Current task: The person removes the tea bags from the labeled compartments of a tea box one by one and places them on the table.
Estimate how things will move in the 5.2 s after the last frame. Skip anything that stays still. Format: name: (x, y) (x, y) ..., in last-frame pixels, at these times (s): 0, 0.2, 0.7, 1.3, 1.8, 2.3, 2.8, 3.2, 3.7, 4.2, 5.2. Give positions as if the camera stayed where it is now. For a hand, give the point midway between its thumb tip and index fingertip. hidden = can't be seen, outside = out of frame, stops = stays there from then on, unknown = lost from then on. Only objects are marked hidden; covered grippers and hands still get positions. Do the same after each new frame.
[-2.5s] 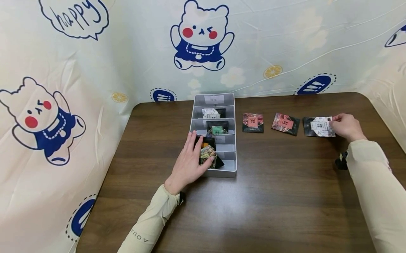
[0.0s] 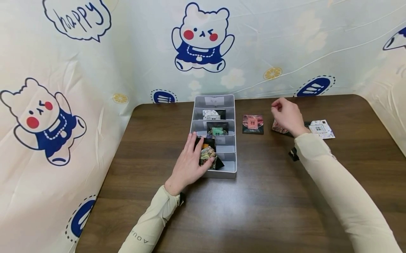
right hand: (269, 106) (255, 106) (231, 109) (220, 112) (218, 113) (219, 111) (218, 111) (218, 112) stops

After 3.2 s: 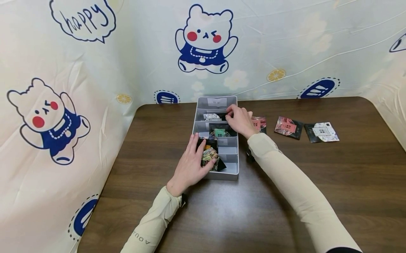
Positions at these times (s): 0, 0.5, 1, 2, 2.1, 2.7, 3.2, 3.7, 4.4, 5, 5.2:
white and black tea bag: (215, 117) (215, 118) (215, 118) (215, 117) (215, 117) (218, 117) (220, 115) (221, 114) (225, 108) (230, 108) (234, 110)
right hand: (221, 114) (220, 116) (219, 117) (219, 116) (219, 116) (222, 114) (225, 112) (226, 110) (231, 103) (236, 102) (240, 103)

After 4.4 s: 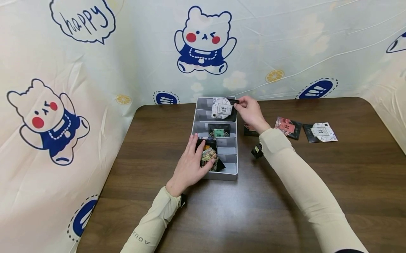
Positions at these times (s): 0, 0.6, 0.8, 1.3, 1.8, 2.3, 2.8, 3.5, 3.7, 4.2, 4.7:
white and black tea bag: (224, 109) (228, 109) (233, 111) (244, 112) (253, 118) (255, 126) (256, 135) (257, 145) (257, 146) (258, 150) (258, 152)
right hand: (230, 103) (235, 103) (239, 104) (250, 106) (258, 110) (261, 120) (261, 129) (262, 140) (262, 141) (263, 145) (262, 145)

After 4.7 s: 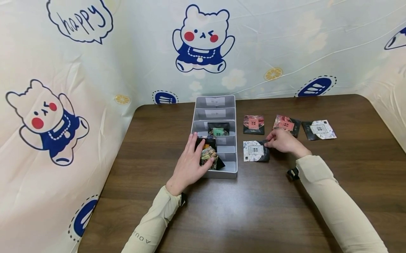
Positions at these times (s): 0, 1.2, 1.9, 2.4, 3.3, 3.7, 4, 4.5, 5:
white and black tea bag: (256, 150) (253, 150) (247, 151) stops
right hand: (261, 143) (262, 142) (254, 133) (232, 122) (219, 125) (218, 125) (219, 125) (218, 130) (218, 131)

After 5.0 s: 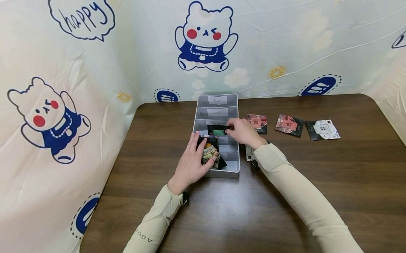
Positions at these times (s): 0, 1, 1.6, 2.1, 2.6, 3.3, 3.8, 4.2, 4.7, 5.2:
green and black tea bag: (219, 130) (221, 128) (223, 125) (225, 119) (230, 118) (241, 124) (249, 128) (259, 130) (272, 137) (284, 144)
right hand: (220, 130) (221, 126) (225, 122) (229, 116) (235, 115) (244, 118) (253, 123) (264, 124) (277, 132) (288, 138)

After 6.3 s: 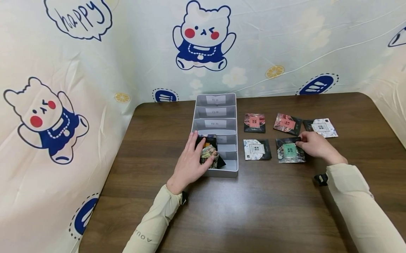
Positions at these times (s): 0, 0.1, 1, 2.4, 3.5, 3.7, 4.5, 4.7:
right hand: (292, 143) (292, 144) (291, 143) (282, 138) (217, 137) (212, 140) (208, 140) (207, 140)

